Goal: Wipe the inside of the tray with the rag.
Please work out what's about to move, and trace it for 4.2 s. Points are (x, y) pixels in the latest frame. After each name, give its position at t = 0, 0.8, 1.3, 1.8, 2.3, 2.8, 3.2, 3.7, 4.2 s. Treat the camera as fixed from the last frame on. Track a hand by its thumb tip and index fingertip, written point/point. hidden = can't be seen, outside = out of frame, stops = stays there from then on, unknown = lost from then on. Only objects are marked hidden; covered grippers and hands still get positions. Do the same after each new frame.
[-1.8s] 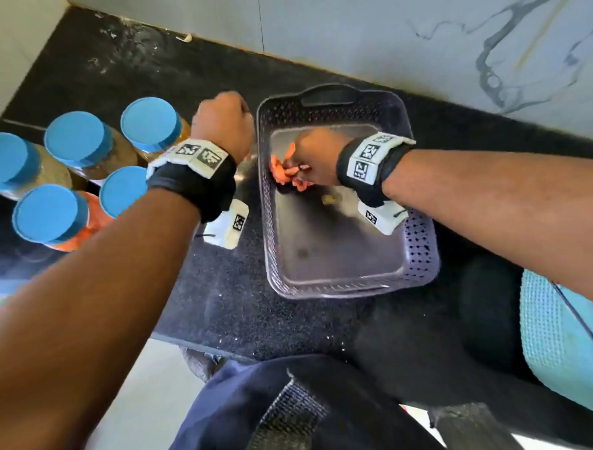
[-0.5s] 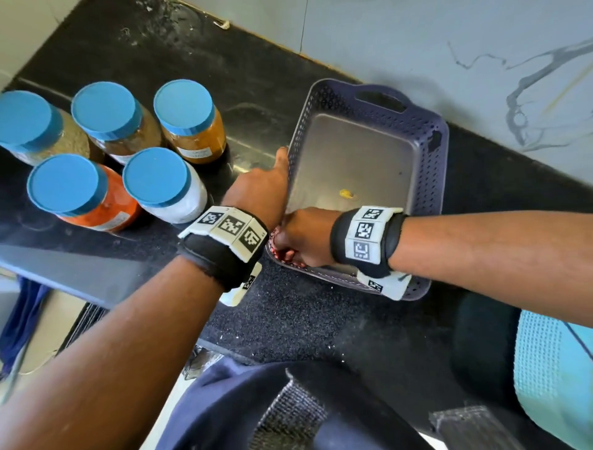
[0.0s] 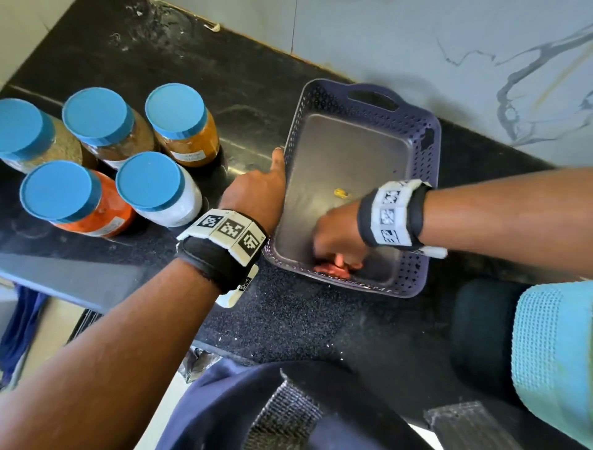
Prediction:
purple perforated plastic tray: (353, 187) (373, 201) (377, 167) (376, 206) (372, 200) (374, 209) (374, 208) (377, 222) (375, 221)
orange rag: (334, 268) (359, 292) (304, 173) (317, 158) (282, 243) (310, 180) (293, 248) (288, 243) (304, 186)
left hand: (267, 182)/(278, 144) (294, 163)/(301, 120) (283, 217)/(280, 205) (269, 219)/(283, 192) (264, 219)/(273, 178) (267, 222)/(275, 181) (268, 220)/(269, 175) (269, 219)/(276, 173) (269, 222)/(278, 179)
right hand: (345, 262)/(342, 256) (365, 285)/(363, 289) (311, 176)/(312, 182) (335, 154)/(338, 166) (288, 236)/(289, 237) (324, 182)/(329, 186) (299, 247)/(299, 250) (292, 234)/(292, 232) (307, 189)/(322, 191)

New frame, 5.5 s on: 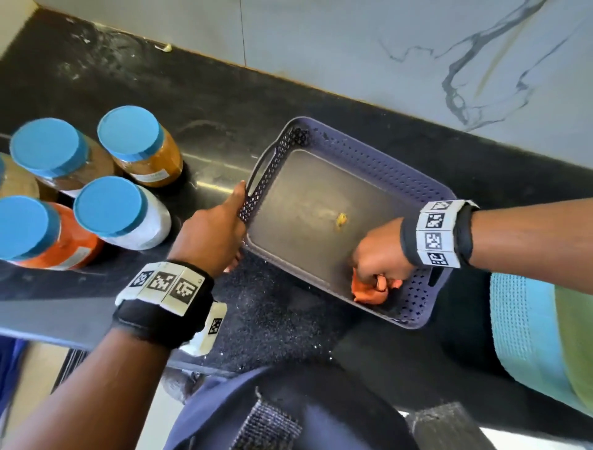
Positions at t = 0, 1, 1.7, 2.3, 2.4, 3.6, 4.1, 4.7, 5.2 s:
purple perforated plastic tray: (347, 221) (357, 222) (363, 214) (364, 225) (365, 226) (362, 239) (341, 231) (343, 233) (335, 230)
orange rag: (372, 289) (274, 174) (267, 200) (269, 253) (270, 257) (278, 239) (300, 244) (348, 336) (308, 325)
left hand: (236, 219)/(247, 182) (254, 225)/(261, 169) (248, 235)/(265, 199) (254, 252)/(269, 232) (253, 246)/(268, 232) (246, 202)/(243, 209) (250, 181)/(229, 184) (251, 210)/(236, 197) (252, 196)/(239, 185)
right hand: (388, 275)/(386, 278) (284, 183)/(284, 182) (270, 212)/(267, 206) (272, 253)/(259, 246) (280, 258)/(262, 253) (292, 241)/(283, 236) (313, 244)/(298, 236) (352, 316)/(361, 319) (321, 314)/(305, 323)

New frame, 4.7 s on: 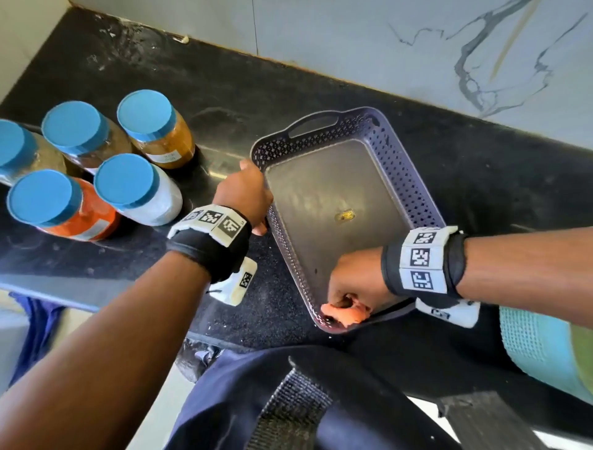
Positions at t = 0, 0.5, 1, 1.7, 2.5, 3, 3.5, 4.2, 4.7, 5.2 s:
purple perforated plastic tray: (347, 216) (339, 213) (346, 205) (330, 203) (331, 217) (326, 223) (335, 234) (333, 232) (331, 230) (321, 222)
orange rag: (346, 314) (308, 302) (377, 288) (328, 288) (299, 290) (420, 236) (278, 281) (266, 200) (277, 270) (312, 235)
left hand: (257, 192)/(244, 179) (258, 178)/(247, 167) (283, 153)/(258, 114) (233, 184)/(236, 180) (262, 234)/(219, 224) (230, 229)/(222, 216) (237, 222)/(229, 218) (229, 222)/(226, 217) (226, 223)/(228, 217) (257, 252)/(233, 267)
right hand: (351, 295)/(359, 298) (321, 292)/(304, 300) (389, 276)/(379, 286) (352, 296)/(354, 295) (323, 295)/(303, 302) (410, 238)/(446, 230) (282, 271)/(270, 269) (271, 211)/(270, 204) (293, 262)/(292, 263) (332, 224)/(323, 228)

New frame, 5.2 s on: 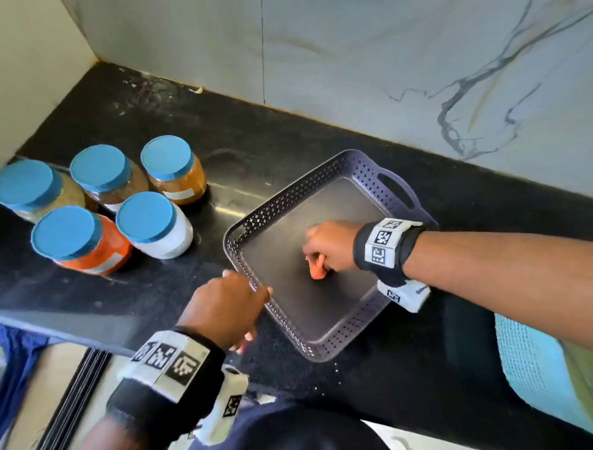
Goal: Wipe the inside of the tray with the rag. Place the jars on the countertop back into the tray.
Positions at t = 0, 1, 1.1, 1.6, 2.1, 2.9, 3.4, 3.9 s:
purple perforated plastic tray: (328, 254) (356, 235) (357, 235) (355, 242) (360, 184) (357, 177) (362, 175) (360, 179)
orange rag: (317, 267) (374, 239) (386, 255) (417, 265) (436, 207) (431, 192) (442, 183) (504, 225)
left hand: (267, 284)/(243, 299) (303, 251)/(271, 191) (307, 210)/(282, 181) (311, 152)/(311, 151) (273, 181)/(269, 181) (268, 177)/(267, 177) (303, 152)/(295, 156) (382, 221)/(396, 217)
right hand: (336, 256)/(327, 260) (381, 243)/(364, 240) (391, 259)/(374, 253) (410, 300)/(391, 293) (429, 233)/(421, 219) (423, 223)/(416, 208) (427, 207)/(420, 194) (464, 238)/(462, 220)

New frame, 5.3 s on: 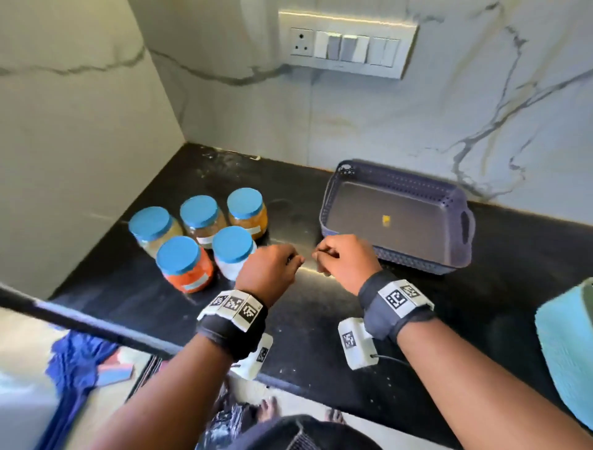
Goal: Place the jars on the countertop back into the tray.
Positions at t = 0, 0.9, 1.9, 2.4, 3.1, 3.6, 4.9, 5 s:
blue-lidded jar of red powder: (185, 265) (189, 270) (319, 181) (360, 180) (360, 182) (361, 178) (359, 171) (359, 171)
blue-lidded jar of white powder: (234, 251) (229, 256) (372, 206) (420, 193) (391, 187) (394, 185) stops
blue-lidded jar of yellow powder: (247, 212) (247, 212) (247, 212) (247, 212) (247, 212) (247, 212) (276, 209) (296, 201)
left hand: (303, 257)/(292, 271) (201, 268)/(177, 238) (334, 177)/(323, 145) (361, 183)/(372, 155) (360, 184)/(371, 156) (352, 185)/(368, 150) (207, 233)/(203, 201) (212, 234)/(205, 203)
right hand: (316, 256)/(318, 265) (227, 271)/(224, 229) (364, 210)/(388, 177) (412, 197)/(431, 169) (390, 191)/(401, 165) (392, 182)/(407, 162) (264, 214)/(274, 174) (285, 204)/(297, 165)

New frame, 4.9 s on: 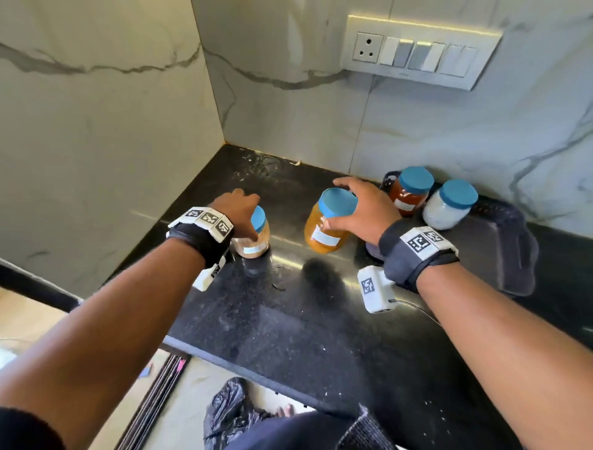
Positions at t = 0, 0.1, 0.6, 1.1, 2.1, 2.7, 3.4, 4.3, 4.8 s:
blue-lidded jar of yellow powder: (330, 221) (352, 213) (506, 233) (483, 226) (488, 225) (494, 222) stops
blue-lidded jar of brown powder: (252, 233) (252, 236) (371, 177) (419, 213) (414, 223) (430, 221) (430, 221) (414, 230) (410, 226)
blue-lidded jar of beige powder: (208, 231) (208, 231) (208, 231) (208, 231) (208, 231) (208, 231) (231, 230) (487, 238) (471, 244)
left hand: (257, 240)/(253, 206) (262, 242)/(255, 209) (385, 191)/(386, 146) (439, 215)/(451, 184) (422, 225)/(447, 179) (222, 211)/(228, 187) (203, 227)/(205, 200) (455, 222)/(462, 179) (427, 232)/(428, 191)
right hand: (323, 227)/(333, 184) (347, 218)/(361, 177) (511, 239)/(542, 197) (499, 229)/(512, 203) (511, 197)/(522, 177) (274, 219)/(270, 190) (225, 239)/(226, 198) (490, 242)/(504, 208) (477, 254)/(488, 226)

